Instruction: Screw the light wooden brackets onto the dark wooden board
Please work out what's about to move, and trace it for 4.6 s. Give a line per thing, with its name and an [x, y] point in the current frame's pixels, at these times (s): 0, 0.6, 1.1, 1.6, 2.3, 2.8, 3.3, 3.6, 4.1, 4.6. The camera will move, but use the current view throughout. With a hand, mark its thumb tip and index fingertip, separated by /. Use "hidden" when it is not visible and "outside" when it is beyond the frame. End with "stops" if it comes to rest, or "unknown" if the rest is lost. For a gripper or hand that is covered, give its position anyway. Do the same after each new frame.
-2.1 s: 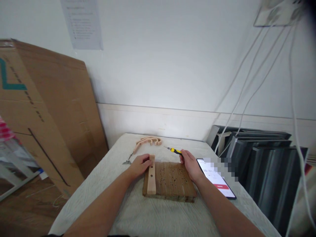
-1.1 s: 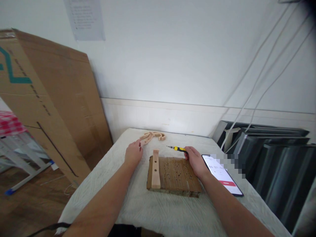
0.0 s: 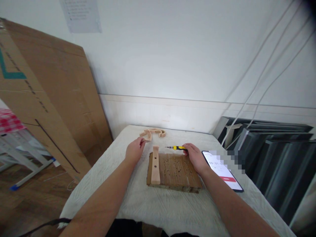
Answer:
light wooden bracket: [149, 137] [151, 128] [159, 138] [167, 147] [170, 167] [167, 166] [168, 169] stops
left hand: [145, 141]/[145, 142] [143, 142]/[144, 138] [148, 148]/[151, 143] [159, 156]/[163, 151] [166, 180]/[168, 173] [162, 160]/[166, 161] [164, 161]/[168, 165] [164, 159]/[169, 163] [164, 160]/[170, 163] [141, 140]/[144, 149]

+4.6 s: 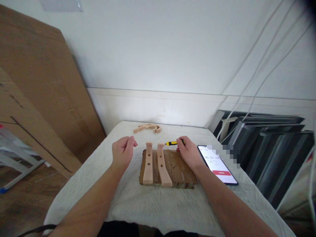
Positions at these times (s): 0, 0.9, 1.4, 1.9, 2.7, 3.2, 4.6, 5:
yellow and black screwdriver: [172, 143] [179, 136] [178, 138] [177, 138] stops
left hand: [131, 137]/[135, 147] [124, 149]/[129, 145] [132, 149]/[137, 148] [134, 146]/[137, 146] [137, 149]/[137, 145] [138, 143]/[138, 145] [158, 152]/[161, 153] [159, 149]/[162, 149]
right hand: [178, 139]/[177, 141] [183, 139]/[183, 136] [181, 139]/[182, 138] [181, 139]/[182, 137] [180, 138]/[180, 137] stops

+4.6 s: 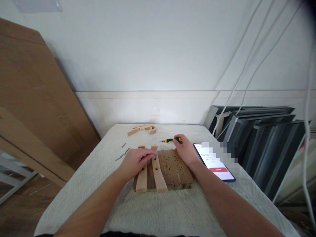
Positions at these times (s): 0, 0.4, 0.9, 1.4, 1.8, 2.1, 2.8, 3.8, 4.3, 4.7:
yellow and black screwdriver: [170, 140] [171, 140] [170, 140] [170, 140] [171, 140] [178, 128] [159, 140] [158, 141] [155, 145] [153, 144]
right hand: [175, 139]/[174, 138] [175, 139]/[174, 138] [175, 140]/[174, 137] [174, 139]/[174, 138] [174, 139]/[174, 137] [182, 124]/[182, 120] [161, 134]/[157, 133] [158, 136]/[157, 134] [151, 140]/[158, 139] [155, 138]/[151, 140]

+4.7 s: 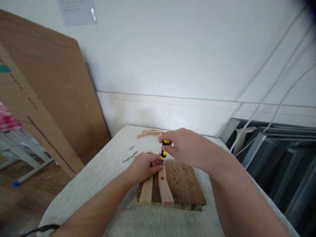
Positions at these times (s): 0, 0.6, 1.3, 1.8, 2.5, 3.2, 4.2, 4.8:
left hand: [161, 167]/[163, 167] [154, 172]/[164, 168] [160, 172]/[163, 169] stops
right hand: [167, 145]/[162, 147] [164, 141]/[158, 141] [164, 145]/[161, 145] [166, 145]/[162, 147] [173, 151]/[161, 153] [166, 138]/[173, 141] [168, 148]/[172, 153] [168, 148]/[176, 154]

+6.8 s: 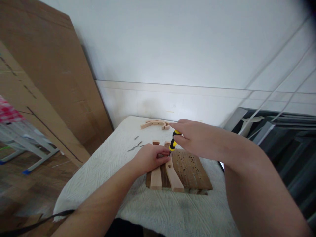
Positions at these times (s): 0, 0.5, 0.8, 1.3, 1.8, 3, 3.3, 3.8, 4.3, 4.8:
yellow and black screwdriver: [173, 143] [175, 142] [175, 142] [175, 141] [175, 142] [175, 141] [178, 144] [179, 145] [180, 149] [182, 144]
left hand: [168, 159]/[171, 156] [169, 159]/[171, 155] [169, 159]/[170, 156] [170, 162]/[170, 157] [170, 162]/[170, 156] [171, 160]/[168, 161] [170, 160]/[167, 162] [170, 161]/[170, 160] stops
right hand: [177, 138]/[170, 137] [171, 133]/[182, 135] [177, 133]/[176, 139] [172, 131]/[174, 136] [173, 133]/[182, 137] [171, 134]/[174, 136] [177, 143]/[184, 148] [177, 140]/[189, 145] [178, 143]/[196, 149] [183, 143]/[191, 149]

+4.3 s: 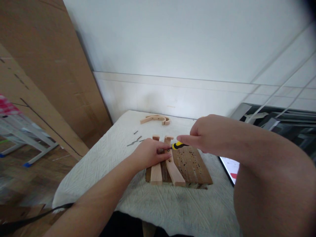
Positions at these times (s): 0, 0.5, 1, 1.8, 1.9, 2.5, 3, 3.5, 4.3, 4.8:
yellow and black screwdriver: [181, 144] [183, 139] [181, 139] [179, 142] [180, 139] [179, 137] [180, 138] [179, 136] stops
right hand: [179, 137]/[198, 144] [185, 137]/[193, 144] [185, 137]/[186, 140] [179, 134]/[187, 140] [178, 128]/[185, 135] [176, 128]/[185, 132] [178, 130]/[189, 134] [175, 126]/[189, 134] [181, 135]/[178, 135] [175, 134]/[176, 133]

